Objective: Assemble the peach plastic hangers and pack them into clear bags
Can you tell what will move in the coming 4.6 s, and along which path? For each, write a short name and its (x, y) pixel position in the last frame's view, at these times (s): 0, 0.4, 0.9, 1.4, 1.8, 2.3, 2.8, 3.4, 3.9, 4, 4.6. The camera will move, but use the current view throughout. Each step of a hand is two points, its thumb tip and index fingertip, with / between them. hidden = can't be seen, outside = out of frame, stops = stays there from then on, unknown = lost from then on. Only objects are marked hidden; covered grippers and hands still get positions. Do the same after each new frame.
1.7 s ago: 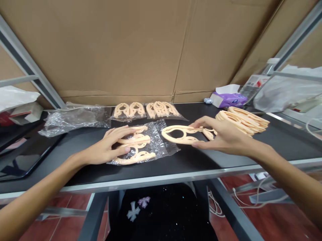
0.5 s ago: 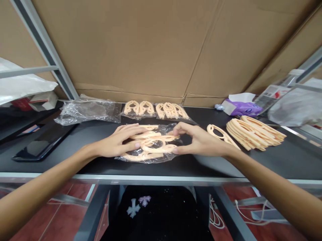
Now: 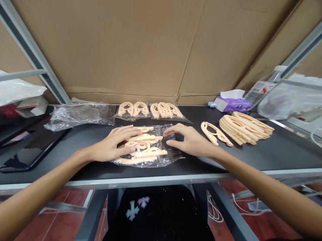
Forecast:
clear bag of peach hangers: (146, 145) (146, 144) (147, 143) (145, 144) (142, 146) (143, 147) (147, 146) (153, 154) (146, 149) (147, 150) (154, 144)
peach folding hanger: (215, 134) (215, 134) (210, 138) (180, 141) (147, 145) hidden hidden hidden hidden hidden hidden
left hand: (139, 149)/(143, 133) (137, 151)/(144, 133) (137, 149)/(144, 133) (136, 142)/(143, 134) (136, 141)/(143, 133) (136, 142)/(142, 133) (142, 143)/(147, 130) (153, 155)/(164, 141) (148, 180)/(161, 178) (133, 166)/(140, 164) (137, 178)/(153, 160)
right hand: (168, 141)/(163, 136) (180, 133)/(176, 131) (209, 144)/(208, 139) (191, 149)/(189, 137) (162, 151)/(158, 138) (159, 139)/(153, 143) (236, 129)/(236, 126) (180, 145)/(179, 146) (174, 140)/(175, 145) (171, 140)/(172, 145) (171, 149)/(169, 151)

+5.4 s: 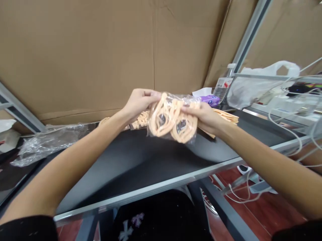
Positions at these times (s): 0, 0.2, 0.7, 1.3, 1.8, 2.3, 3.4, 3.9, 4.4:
clear bag of peach hangers: (174, 118) (177, 104) (174, 112) (177, 112) stops
clear bag of peach hangers: (141, 120) (141, 120) (147, 118) (147, 116) (159, 129) hidden (153, 118) stops
clear bag of peach hangers: (106, 123) (106, 123) (106, 123) (106, 123) (106, 123) (106, 123) (114, 121) (120, 136) (122, 122)
right hand: (180, 110)/(178, 106) (177, 98)/(178, 97) (168, 108)/(168, 104) (158, 115)/(159, 118) (162, 111)/(161, 114) unknown

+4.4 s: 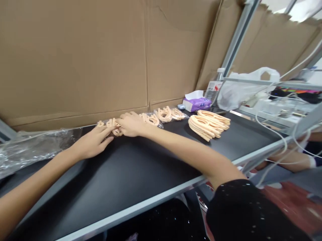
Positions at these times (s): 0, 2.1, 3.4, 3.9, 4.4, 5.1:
clear plastic bag: hidden (121, 177) (128, 181) (128, 181) (132, 176) (133, 172)
peach folding hanger: hidden hidden (132, 164) (115, 167) (117, 165) (118, 162)
left hand: (113, 137)/(116, 129) (127, 124)/(134, 128) (107, 205)/(112, 154) (109, 206)/(113, 155) (119, 197)/(124, 152) (90, 175)/(94, 154)

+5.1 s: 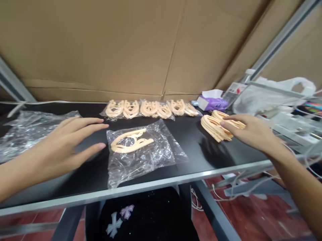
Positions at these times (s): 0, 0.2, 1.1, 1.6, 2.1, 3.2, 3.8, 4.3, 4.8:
clear plastic bag: (143, 153) (152, 148) (146, 144) (142, 152) (136, 153) (134, 147) (136, 146) (137, 147) (133, 146)
peach folding hanger: (130, 141) (138, 139) (134, 137) (130, 139) (125, 140) (123, 135) (122, 133) (123, 134) (119, 133)
peach folding hanger: (221, 124) (221, 126) (193, 138) (139, 157) (140, 159) (123, 157) (127, 158) (128, 157) (120, 156)
peach folding hanger: hidden hidden hidden (215, 131) (215, 131) hidden (193, 131) (166, 136) (139, 139)
left hand: (105, 146)/(108, 129) (142, 165)/(146, 138) (142, 166)/(150, 144) (131, 170)/(137, 134) (118, 167)/(125, 134) (124, 156)/(131, 134) (136, 146)/(142, 143) (132, 139)/(136, 140) (109, 130)/(112, 122)
right hand: (221, 124)/(220, 124) (221, 131)/(225, 129) (204, 143)/(202, 131) (163, 150)/(159, 141) (155, 148)/(154, 148) unknown

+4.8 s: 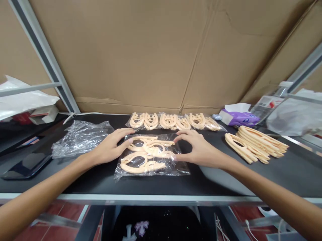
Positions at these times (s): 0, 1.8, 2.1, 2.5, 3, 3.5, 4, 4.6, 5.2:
clear plastic bag: (152, 156) (156, 154) (157, 154) (158, 154) (157, 152) (156, 158) stops
peach folding hanger: (141, 164) (144, 166) (145, 165) (149, 166) (150, 161) (145, 170) hidden hidden hidden
peach folding hanger: (160, 149) (150, 150) (153, 150) (150, 150) (153, 149) hidden hidden hidden hidden
peach folding hanger: (240, 147) (243, 146) (242, 146) (242, 147) (198, 153) (165, 162) (151, 163) (145, 163) (147, 164)
peach folding hanger: hidden hidden hidden hidden hidden (241, 149) (241, 149) (243, 146) (223, 152)
left hand: (134, 139)/(135, 132) (138, 174)/(151, 162) (145, 175)/(157, 157) (153, 167)/(157, 166) (150, 161)/(154, 164) (144, 160)/(150, 159) (132, 164)/(142, 150) (130, 163)/(143, 152) (148, 155)/(149, 156)
right hand: (171, 157)/(173, 145) (241, 150)/(247, 150) (242, 153)/(247, 150) (243, 152)/(248, 147) (208, 162)/(204, 146) (176, 163)/(168, 146) (165, 155)/(168, 157) (231, 146)/(234, 147) (235, 162)/(236, 157)

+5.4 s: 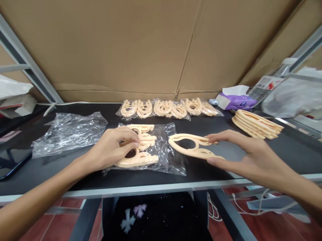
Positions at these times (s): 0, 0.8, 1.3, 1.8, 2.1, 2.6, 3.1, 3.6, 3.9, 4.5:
clear plastic bag: (147, 149) (146, 148) (148, 153) (146, 149) (145, 149) (141, 144) (139, 137) (132, 143) (126, 139) (124, 137)
peach folding hanger: (137, 157) (135, 158) (138, 164) hidden hidden hidden hidden hidden hidden hidden
peach folding hanger: (194, 147) (132, 140) hidden hidden hidden hidden hidden hidden hidden hidden
left hand: (138, 142)/(140, 148) (136, 139)/(138, 142) (143, 154)/(153, 147) (180, 218)/(170, 177) (148, 178)/(152, 185) (131, 178)/(139, 169) (124, 160)/(137, 157) (110, 112)/(114, 109) (107, 115)/(111, 113) (73, 138)/(81, 135)
right hand: (208, 156)/(208, 143) (165, 144)/(163, 132) (179, 127)/(167, 121) (182, 149)/(177, 149) (179, 151)/(178, 152) (165, 151)/(160, 150) (166, 143)/(160, 143) (149, 110)/(152, 119) (141, 125)/(137, 123) (139, 151)/(135, 140)

